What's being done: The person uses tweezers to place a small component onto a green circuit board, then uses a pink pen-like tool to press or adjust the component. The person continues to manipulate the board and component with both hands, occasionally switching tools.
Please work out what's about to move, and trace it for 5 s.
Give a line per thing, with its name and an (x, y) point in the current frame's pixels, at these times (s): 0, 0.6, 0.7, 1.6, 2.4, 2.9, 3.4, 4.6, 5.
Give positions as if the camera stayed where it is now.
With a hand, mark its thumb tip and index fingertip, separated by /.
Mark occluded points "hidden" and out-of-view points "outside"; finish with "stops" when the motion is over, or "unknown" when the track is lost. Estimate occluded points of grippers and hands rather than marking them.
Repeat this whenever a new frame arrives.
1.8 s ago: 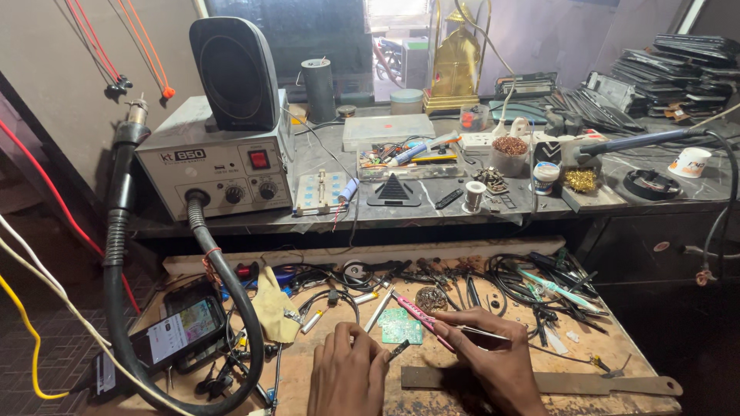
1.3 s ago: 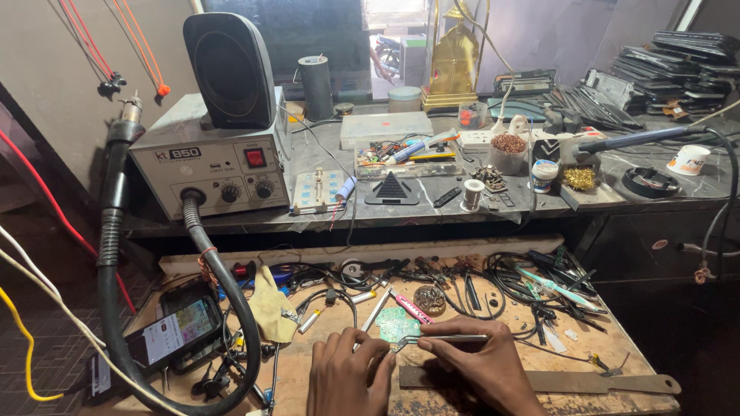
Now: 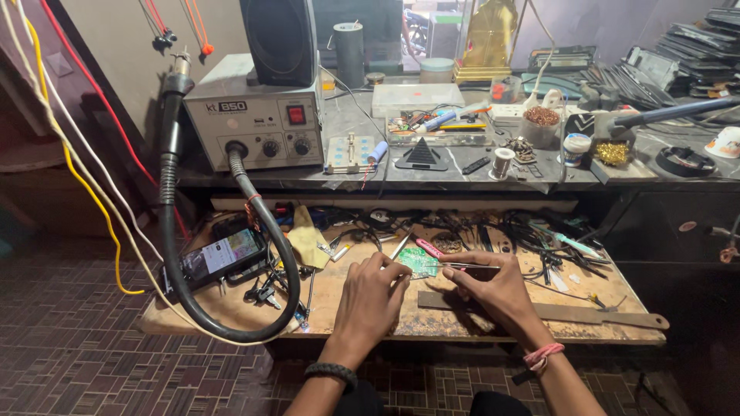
metal tweezers: (462, 266) (470, 262) (470, 260) (457, 268) (482, 254) (476, 254) (486, 246) (473, 256) (463, 270)
right hand: (448, 273)/(445, 260) (450, 269)/(446, 256) (454, 270)/(448, 257) (445, 277)/(441, 269) (470, 262)/(463, 246) (466, 264)/(459, 249) (469, 251)/(459, 247) (453, 265)/(445, 257) (446, 278)/(441, 269)

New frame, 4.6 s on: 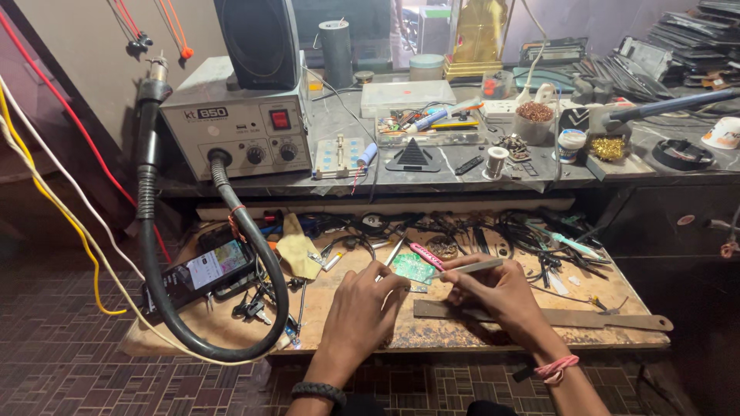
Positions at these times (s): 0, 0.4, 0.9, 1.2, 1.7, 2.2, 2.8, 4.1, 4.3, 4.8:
metal tweezers: (472, 267) (462, 281) stops
right hand: (451, 277)/(443, 268) (444, 291)/(439, 281) (444, 294)/(439, 284) (444, 297)/(440, 284) (444, 296)/(439, 286) (444, 296)/(441, 286) (444, 296)/(440, 287) (446, 295)/(442, 287) (449, 292)/(443, 284) (447, 293)/(441, 281)

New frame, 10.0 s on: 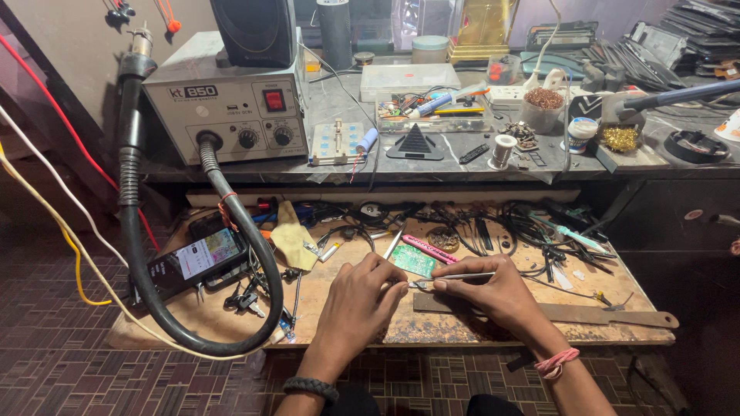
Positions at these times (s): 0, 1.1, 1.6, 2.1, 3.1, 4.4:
left hand: (406, 286)/(398, 286) (404, 287)/(401, 282) (408, 293)/(410, 284) (404, 289)/(410, 277) (408, 289)/(401, 285) (388, 288)/(395, 265)

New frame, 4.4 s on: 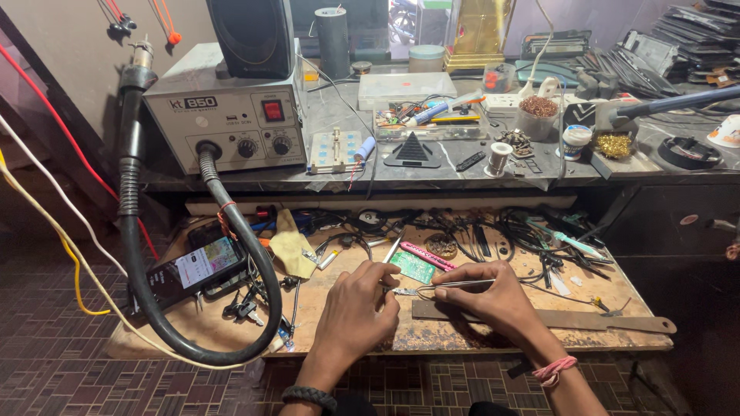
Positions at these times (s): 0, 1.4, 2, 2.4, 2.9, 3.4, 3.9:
left hand: (388, 295)/(395, 272) (393, 295)/(398, 275) (394, 294)/(400, 273) (395, 294)/(401, 275) (407, 297)/(399, 277) (400, 298)/(400, 289) (400, 296)/(413, 269)
right hand: (440, 294)/(437, 285) (436, 294)/(431, 280) (435, 293)/(431, 280) (434, 292)/(430, 283) (435, 289)/(432, 276) (437, 286)/(434, 277) (447, 280)/(445, 272)

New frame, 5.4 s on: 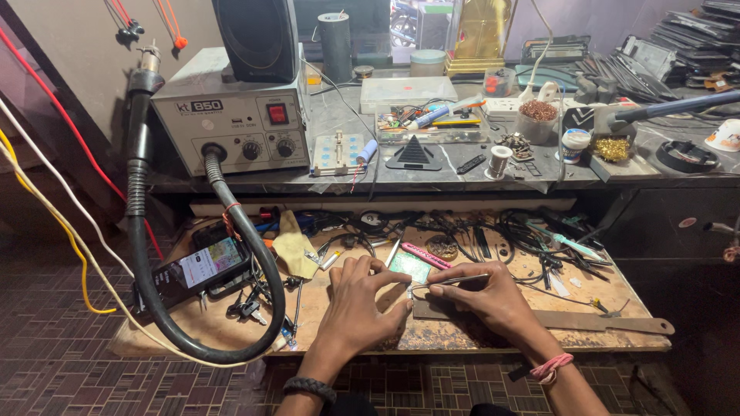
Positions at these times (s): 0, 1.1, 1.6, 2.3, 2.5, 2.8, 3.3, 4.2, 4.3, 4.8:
small electronic component: (409, 292) (409, 293) (409, 293) (408, 293) (410, 294) (412, 293) (412, 292) (406, 285) (407, 284) (405, 276)
left hand: (408, 309)/(405, 286) (409, 308)/(406, 289) (410, 309)/(406, 287) (409, 308)/(405, 287) (410, 308)/(408, 286) (411, 307)/(409, 286) (410, 308)/(406, 286) (398, 292)/(402, 281) (407, 294)/(400, 283) (401, 284)/(397, 272)
right hand: (435, 293)/(430, 283) (436, 291)/(432, 284) (436, 292)/(431, 284) (435, 294)/(429, 283) (434, 294)/(431, 286) (440, 290)/(435, 284) (442, 291)/(438, 284) (443, 291)/(438, 272) (448, 283)/(441, 267) (453, 285)/(444, 269)

